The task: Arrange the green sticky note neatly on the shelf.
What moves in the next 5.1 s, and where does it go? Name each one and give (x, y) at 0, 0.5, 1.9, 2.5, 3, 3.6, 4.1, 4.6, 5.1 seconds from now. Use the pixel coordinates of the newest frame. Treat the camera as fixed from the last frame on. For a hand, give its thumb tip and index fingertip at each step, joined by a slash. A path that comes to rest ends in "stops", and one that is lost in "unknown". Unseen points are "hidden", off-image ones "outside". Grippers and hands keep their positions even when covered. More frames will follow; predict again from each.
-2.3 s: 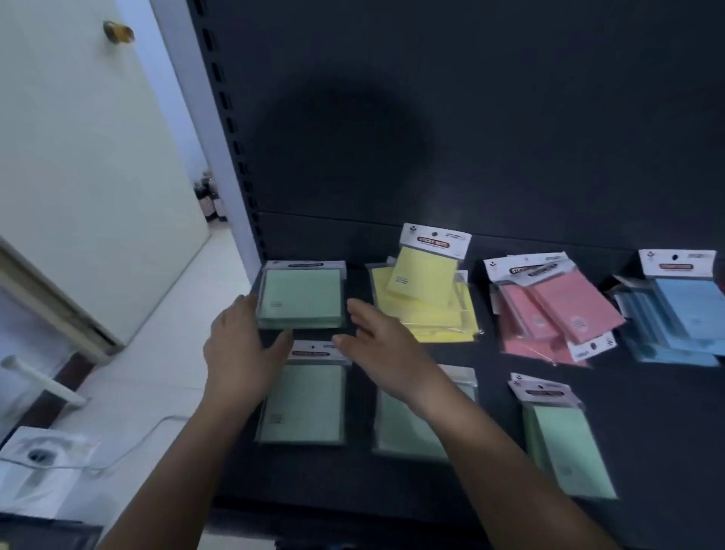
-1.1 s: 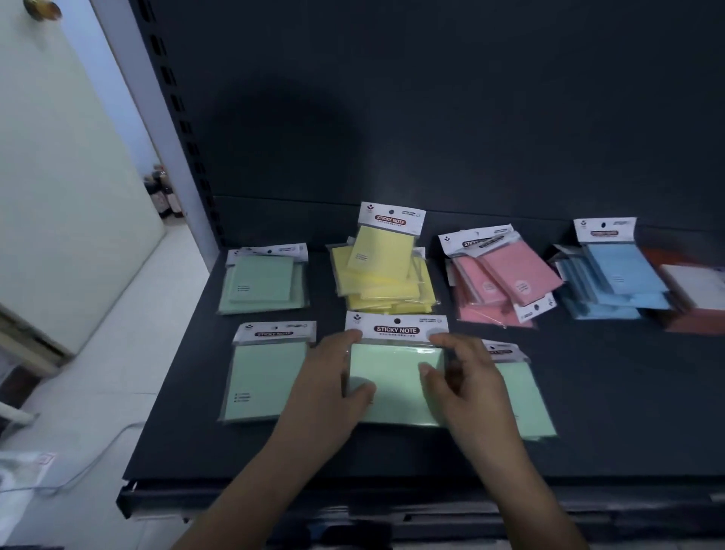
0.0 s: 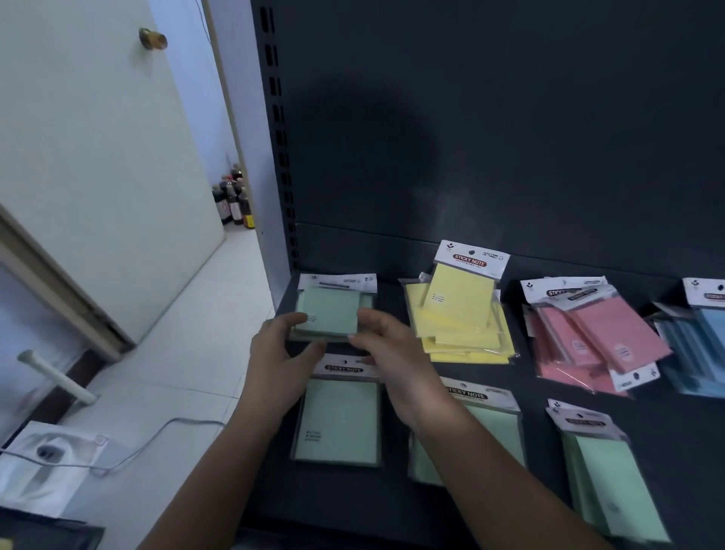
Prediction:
square green sticky note pack: (330, 310) (361, 342) (335, 411) stops
wide green sticky note pack: (342, 288) (342, 288) (334, 312) (338, 333) (474, 436) (488, 451) (520, 438) (477, 375) (355, 258)
left hand: (320, 334)/(308, 311) (348, 353)/(338, 314) (327, 344)/(322, 323) (295, 328)/(293, 305) (429, 418)/(429, 358) (448, 442)/(430, 392) (459, 444)/(472, 388) (423, 383)/(423, 321) (329, 275)/(324, 232)
right hand: (347, 334)/(349, 309) (384, 334)/(389, 314) (350, 352)/(364, 313) (370, 329)/(377, 313) (505, 422)/(509, 408) (504, 454)/(514, 420) (516, 448)/(527, 404) (478, 396)/(513, 344) (386, 273)/(394, 236)

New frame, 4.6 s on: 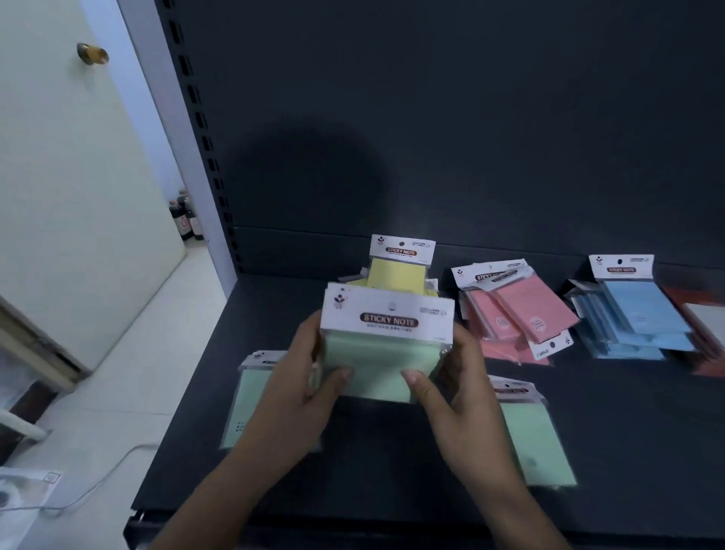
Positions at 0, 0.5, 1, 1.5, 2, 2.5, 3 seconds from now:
square green sticky note pack: (256, 399) (256, 399) (256, 399) (276, 402) (275, 325) (282, 279) (288, 262)
wide green sticky note pack: (383, 346) (295, 262) (293, 261) (298, 234) stops
left hand: (352, 365)/(345, 306) (272, 275)/(264, 234) (269, 283)/(252, 248) (259, 375)/(250, 380) (269, 365)/(255, 297) (274, 314)/(256, 268) (294, 320)/(282, 290)
right hand: (403, 371)/(427, 319) (325, 270)/(331, 234) (324, 259)/(334, 231) (297, 384)/(317, 391) (298, 338)/(310, 300) (304, 302)/(322, 266) (304, 371)/(314, 328)

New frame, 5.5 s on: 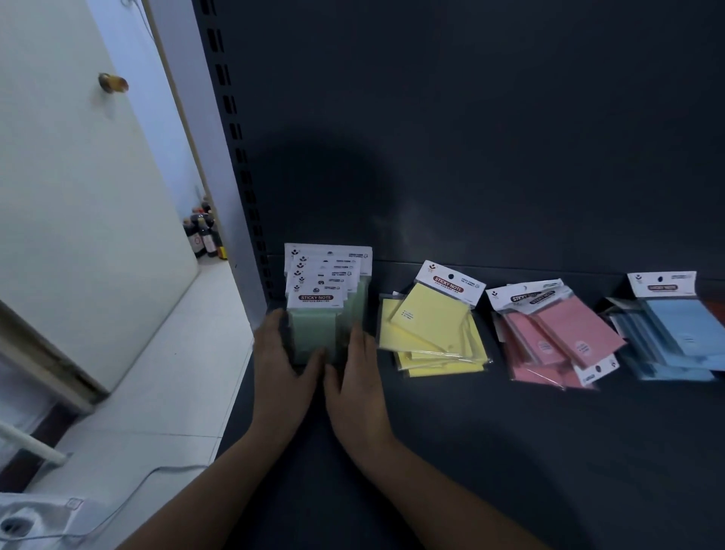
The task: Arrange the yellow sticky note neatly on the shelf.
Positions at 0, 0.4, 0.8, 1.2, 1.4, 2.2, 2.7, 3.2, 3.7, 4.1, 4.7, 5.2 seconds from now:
square yellow sticky note pack: (436, 308) (442, 310) (453, 363) (362, 462) (343, 458) (371, 472) (371, 472) (371, 472) (371, 472) hidden hidden hidden
wide yellow sticky note pack: (421, 338) (421, 338) (421, 338) (421, 338) (421, 338) (451, 376) (468, 467) (456, 472) stops
square yellow sticky note pack: hidden hidden hidden hidden hidden (447, 332) (447, 332) (440, 337) (390, 407) (328, 440) (316, 436) (316, 436)
wide yellow sticky note pack: hidden hidden hidden hidden hidden hidden hidden hidden (432, 332) (432, 332) (434, 331) (435, 380)
left hand: (316, 349)/(286, 309) (427, 346)/(413, 303) (422, 358)/(414, 345) (345, 443)/(335, 403) (324, 437)/(311, 394) (408, 369)/(393, 379) (437, 463)/(429, 410) (431, 382)/(412, 330) (354, 401)/(335, 399) (301, 425)/(299, 412) (427, 354)/(415, 325) (407, 375)/(386, 397)
right hand: (329, 356)/(347, 315) (451, 349)/(462, 313) (467, 374)/(475, 358) (381, 446)/(376, 418) (352, 443)/(355, 415) (482, 381)/(492, 369) (479, 464)/(475, 410) (444, 365)/(454, 330) (397, 415)/(407, 378) (335, 442)/(343, 388) (447, 361)/(458, 334) (473, 394)/(481, 381)

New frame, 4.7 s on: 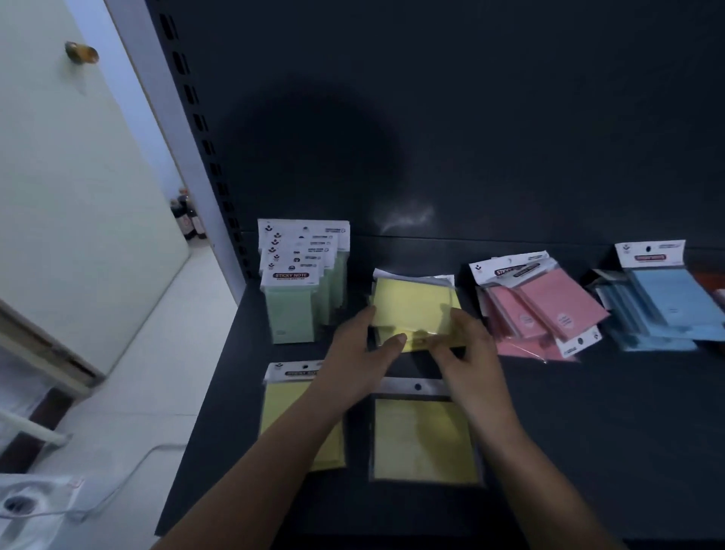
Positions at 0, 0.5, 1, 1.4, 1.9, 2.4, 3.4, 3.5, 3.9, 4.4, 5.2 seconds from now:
wide yellow sticky note pack: (413, 306) (410, 356) (422, 437) (427, 428) (425, 428) (425, 428) hidden hidden hidden hidden hidden
wide yellow sticky note pack: hidden (417, 312) (417, 312) (417, 312) (418, 316) (419, 355) (429, 426) stops
narrow yellow sticky note pack: hidden hidden hidden hidden hidden (405, 304) (403, 319) (403, 318) (417, 323) (553, 435) (566, 425)
left hand: (406, 331)/(394, 301) (383, 352)/(360, 375) (391, 422)/(392, 378) (411, 433)/(395, 381) (416, 346)/(402, 308) (397, 363)/(397, 333) (407, 354)/(392, 317) (400, 352)/(392, 318) (399, 327)/(396, 321) (523, 431)/(525, 378) (457, 350)/(446, 319)
right hand: (427, 336)/(439, 309) (451, 369)/(459, 356) (455, 435)/(467, 421) (456, 423)/(459, 399) (436, 342)/(444, 307) (459, 350)/(472, 339) (413, 355)/(415, 315) (408, 355)/(410, 315) (427, 337)/(437, 327) (534, 423)/(539, 382) (450, 328)/(452, 309)

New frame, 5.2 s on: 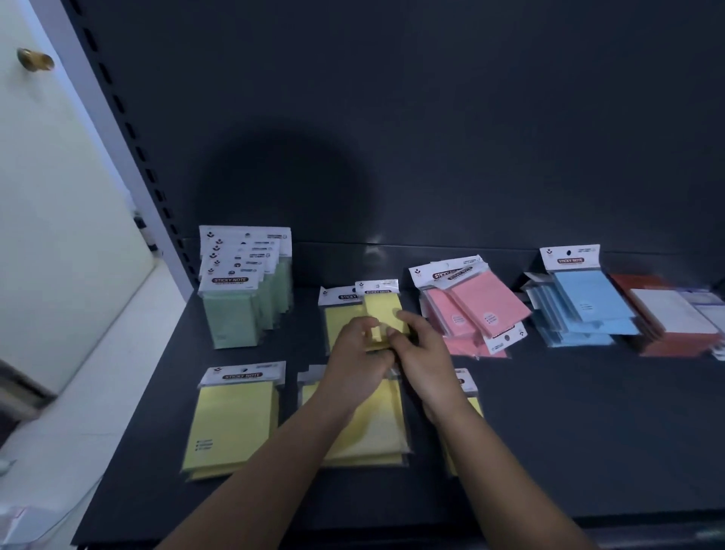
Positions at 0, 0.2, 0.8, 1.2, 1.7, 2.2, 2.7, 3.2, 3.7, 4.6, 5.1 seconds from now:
narrow yellow sticky note pack: (383, 310) (391, 329) (476, 415) (465, 423) (468, 414) stops
wide yellow sticky note pack: (342, 318) (342, 318) (342, 318) (342, 318) (361, 323) (349, 322) (340, 414) (345, 430) (365, 389) (348, 325) (354, 270)
left hand: (392, 348)/(384, 320) (382, 321)/(379, 326) (460, 405)/(458, 365) (454, 419)/(436, 356) (362, 349)/(360, 318) (328, 322)/(322, 303) (323, 413)/(322, 380) (329, 409)/(306, 382) (349, 403)/(349, 360) (319, 344)/(316, 310) (331, 296)/(323, 267)
right hand: (387, 328)/(392, 311) (404, 334)/(399, 328) (479, 399)/(481, 367) (472, 402)/(478, 385) (393, 341)/(392, 313) (390, 319)/(390, 305) (380, 402)/(383, 365) (380, 425)/(382, 390) (384, 382)/(398, 355) (378, 339)/(390, 290) (376, 293)/(390, 265)

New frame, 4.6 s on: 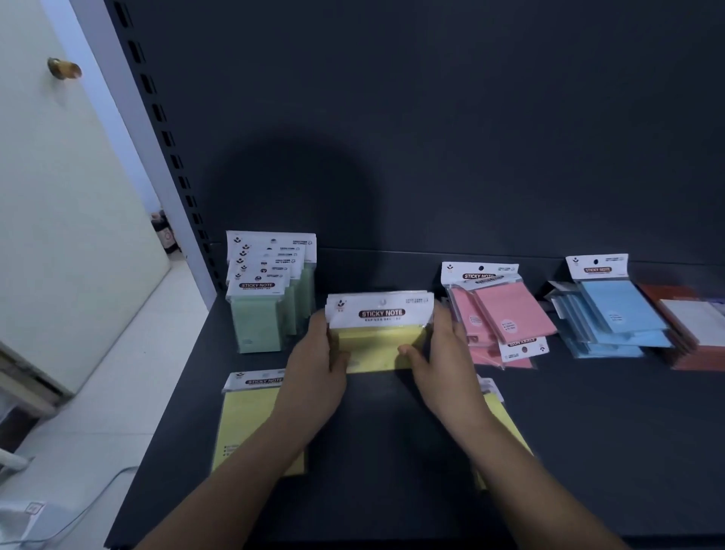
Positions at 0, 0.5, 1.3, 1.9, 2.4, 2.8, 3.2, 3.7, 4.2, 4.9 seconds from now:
square yellow sticky note pack: (249, 422) (249, 422) (262, 424) (314, 387) (369, 343) (379, 296) (391, 285) stops
narrow yellow sticky note pack: (502, 417) (502, 417) (502, 417) (502, 417) (502, 417) (502, 417) (502, 417) (489, 433) (431, 382) (386, 310)
wide yellow sticky note pack: (378, 333) (380, 279) (384, 249) stops
left hand: (344, 351)/(342, 317) (353, 302)/(345, 273) (238, 409)/(218, 399) (297, 397)/(289, 363) (351, 368)/(342, 322) (360, 324)/(356, 297) (358, 328)/(344, 307) (474, 423)/(464, 406) (412, 403)/(419, 360) (363, 339)/(360, 298)
right hand: (403, 347)/(415, 298) (398, 300)/(413, 273) (296, 410)/(305, 407) (343, 391)/(346, 350) (389, 358)/(396, 326) (399, 319)/(408, 295) (397, 325)/(420, 298) (496, 408)/(516, 436) (436, 398)/(440, 360) (391, 334)/(395, 303)

